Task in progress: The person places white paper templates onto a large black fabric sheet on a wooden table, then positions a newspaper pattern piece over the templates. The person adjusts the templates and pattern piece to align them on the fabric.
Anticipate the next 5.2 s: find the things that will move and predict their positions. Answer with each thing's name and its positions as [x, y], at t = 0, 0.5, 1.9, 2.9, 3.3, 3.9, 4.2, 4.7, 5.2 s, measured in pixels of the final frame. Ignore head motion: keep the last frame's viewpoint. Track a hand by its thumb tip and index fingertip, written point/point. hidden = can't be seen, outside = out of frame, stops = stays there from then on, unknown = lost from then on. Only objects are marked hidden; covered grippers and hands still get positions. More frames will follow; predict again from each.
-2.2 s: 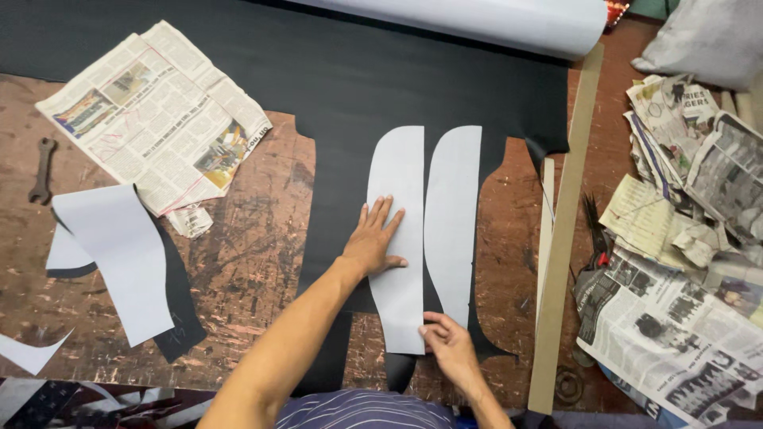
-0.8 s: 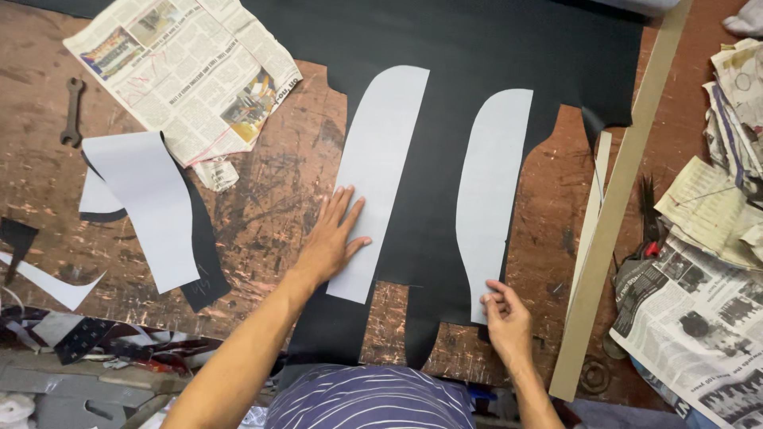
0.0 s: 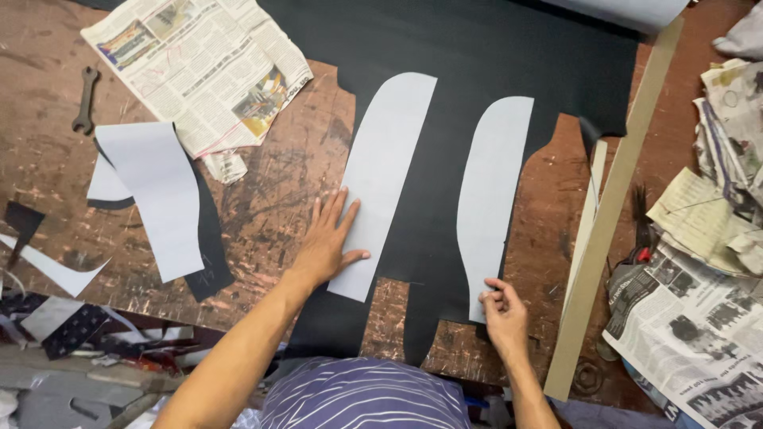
white curved template: [379, 182] [361, 174] [373, 188] [366, 180] [365, 181] [366, 182] [370, 190] stops
left hand: [368, 257]/[355, 201] [375, 240]/[363, 222] [341, 272]/[334, 225] [334, 297]/[332, 248] [333, 297]/[332, 248] [329, 296]/[326, 250] [327, 295]/[324, 250] [448, 256]/[449, 213] [464, 263]/[465, 209]
right hand: [484, 294]/[486, 282] [482, 292]/[485, 279] [473, 284]/[476, 268] [382, 245]/[385, 210] [380, 245]/[385, 210] [380, 248]/[385, 211] [388, 247]/[398, 211] [494, 302]/[510, 288] [472, 306]/[493, 283]

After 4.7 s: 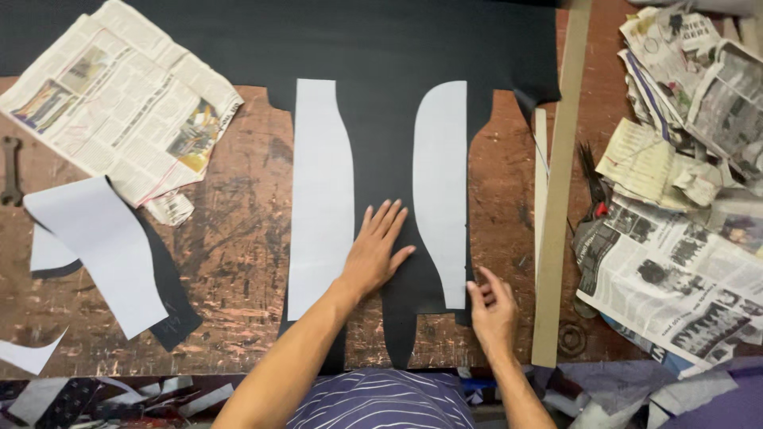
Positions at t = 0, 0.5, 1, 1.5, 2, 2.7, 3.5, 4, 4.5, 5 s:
left hand: [413, 250]/[404, 208] [431, 253]/[421, 200] [423, 255]/[413, 215] [421, 310]/[412, 281] [410, 305]/[403, 279] [420, 302]/[411, 273] [422, 303]/[414, 274] [415, 305]/[409, 278] stops
right hand: [468, 285]/[481, 267] [448, 293]/[463, 266] [463, 306]/[469, 276] [525, 318]/[519, 302] [541, 339]/[537, 327] [529, 319]/[526, 304] [517, 319]/[512, 304] [519, 327]/[514, 313] [528, 329]/[522, 315] [531, 317]/[524, 304]

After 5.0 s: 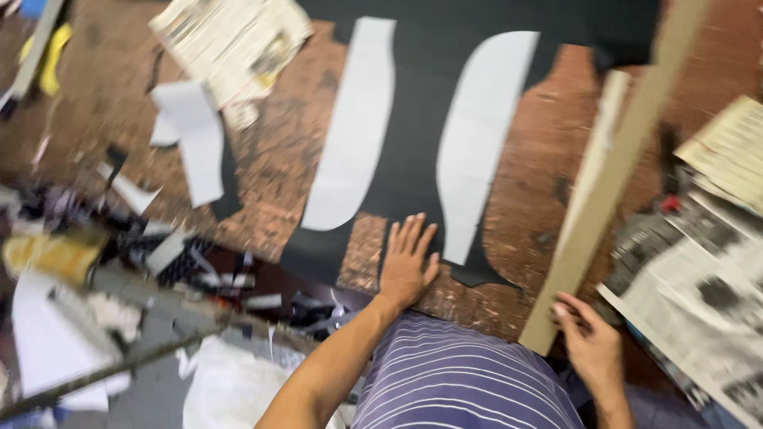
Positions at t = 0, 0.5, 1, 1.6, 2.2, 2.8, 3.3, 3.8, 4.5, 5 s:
right hand: [560, 311]/[559, 297] [562, 298]/[560, 283] [559, 292]/[558, 280] [565, 294]/[566, 281] [567, 292]/[566, 278] [580, 300]/[579, 285] [591, 304]/[589, 288] [686, 328]/[646, 315] outside [707, 364]/[661, 323]

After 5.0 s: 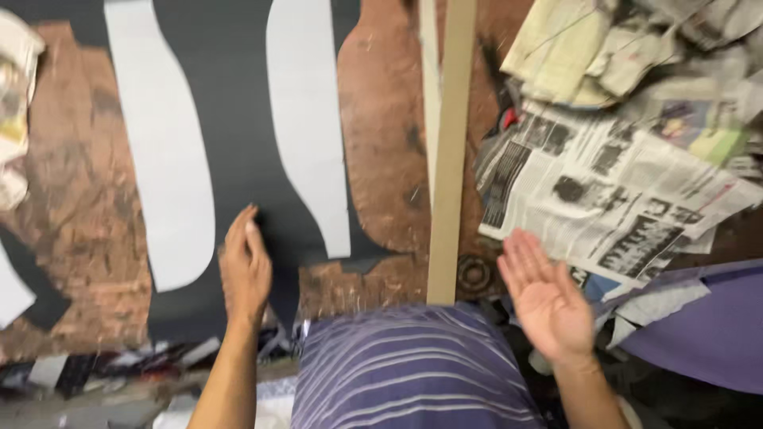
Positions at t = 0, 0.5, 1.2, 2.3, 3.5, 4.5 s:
yellowed newspaper pattern piece: [578, 57] [578, 57] [578, 57] [578, 57] [578, 57] [583, 26]
left hand: [251, 226]/[253, 213] [259, 226]/[258, 211] [273, 229]/[265, 213] [273, 230]/[261, 212] [277, 233]/[262, 212] [290, 235]/[293, 220]
right hand: [565, 258]/[526, 233] [473, 262]/[466, 249] [381, 282]/[397, 270] [370, 289]/[358, 273] [624, 251]/[674, 219] [618, 77]/[601, 52]

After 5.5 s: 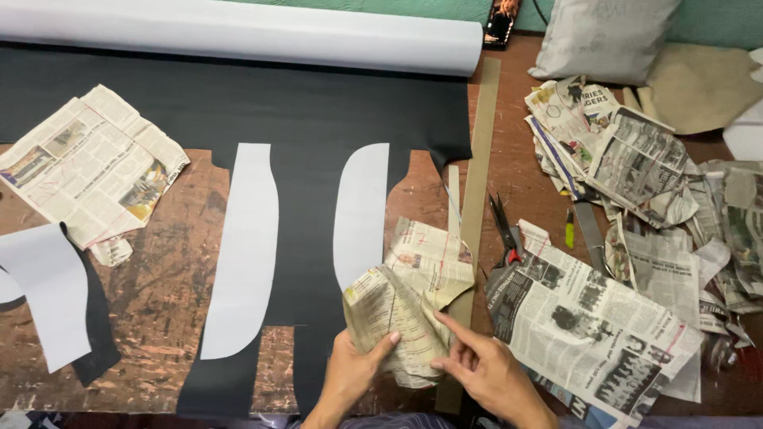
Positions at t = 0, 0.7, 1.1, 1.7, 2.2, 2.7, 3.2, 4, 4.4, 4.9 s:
white curved template: [360, 232] [360, 232] [360, 232] [360, 232] [360, 232] [347, 227] [340, 234] stops
yellowed newspaper pattern piece: [408, 304] [354, 261] [239, 196] [248, 240] [241, 238] stops
left hand: [396, 335]/[395, 326] [328, 286]/[324, 232] [149, 226]/[135, 206] [165, 345]/[187, 292] [217, 268]/[213, 241] [377, 229]/[386, 207] [207, 247]/[216, 225] [216, 248]/[229, 228] [207, 282]/[217, 263] [218, 280]/[224, 260]
right hand: [436, 367]/[438, 314] [405, 249]/[408, 221] [338, 247]/[317, 237] [307, 308]/[303, 291] [384, 327]/[383, 318] [365, 232]/[369, 202] [406, 204]/[416, 176] [423, 252]/[430, 229] [443, 285]/[451, 267] [445, 271]/[454, 254]

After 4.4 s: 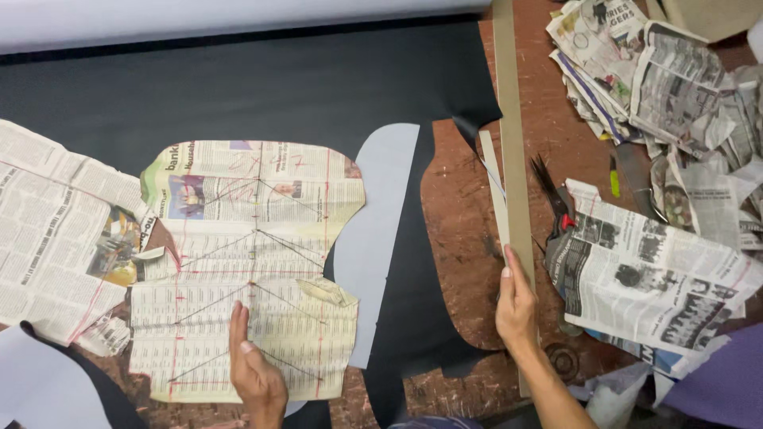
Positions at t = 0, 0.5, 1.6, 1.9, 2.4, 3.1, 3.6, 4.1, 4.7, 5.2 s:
white curved template: [370, 238] [370, 238] [370, 238] [370, 238] [373, 236] [402, 231] stops
yellowed newspaper pattern piece: [250, 268] [250, 268] [250, 268] [250, 268] [250, 264] [295, 275] [265, 269] stops
left hand: [243, 343]/[242, 312] [249, 330]/[245, 303] [287, 320]/[261, 293] [287, 318]/[261, 292] [290, 307]/[261, 283] [315, 275]/[304, 241] [287, 265]/[262, 230] [322, 294]/[315, 261] [328, 305]/[319, 269] [333, 309]/[313, 267]
right hand: [507, 272]/[507, 248] [503, 254]/[505, 231] [358, 311]/[357, 276] [358, 311]/[357, 276] [371, 309]/[366, 274] [415, 308]/[407, 281] [382, 333]/[368, 308] [356, 297]/[343, 276] [354, 294]/[342, 262] [348, 289]/[338, 261]

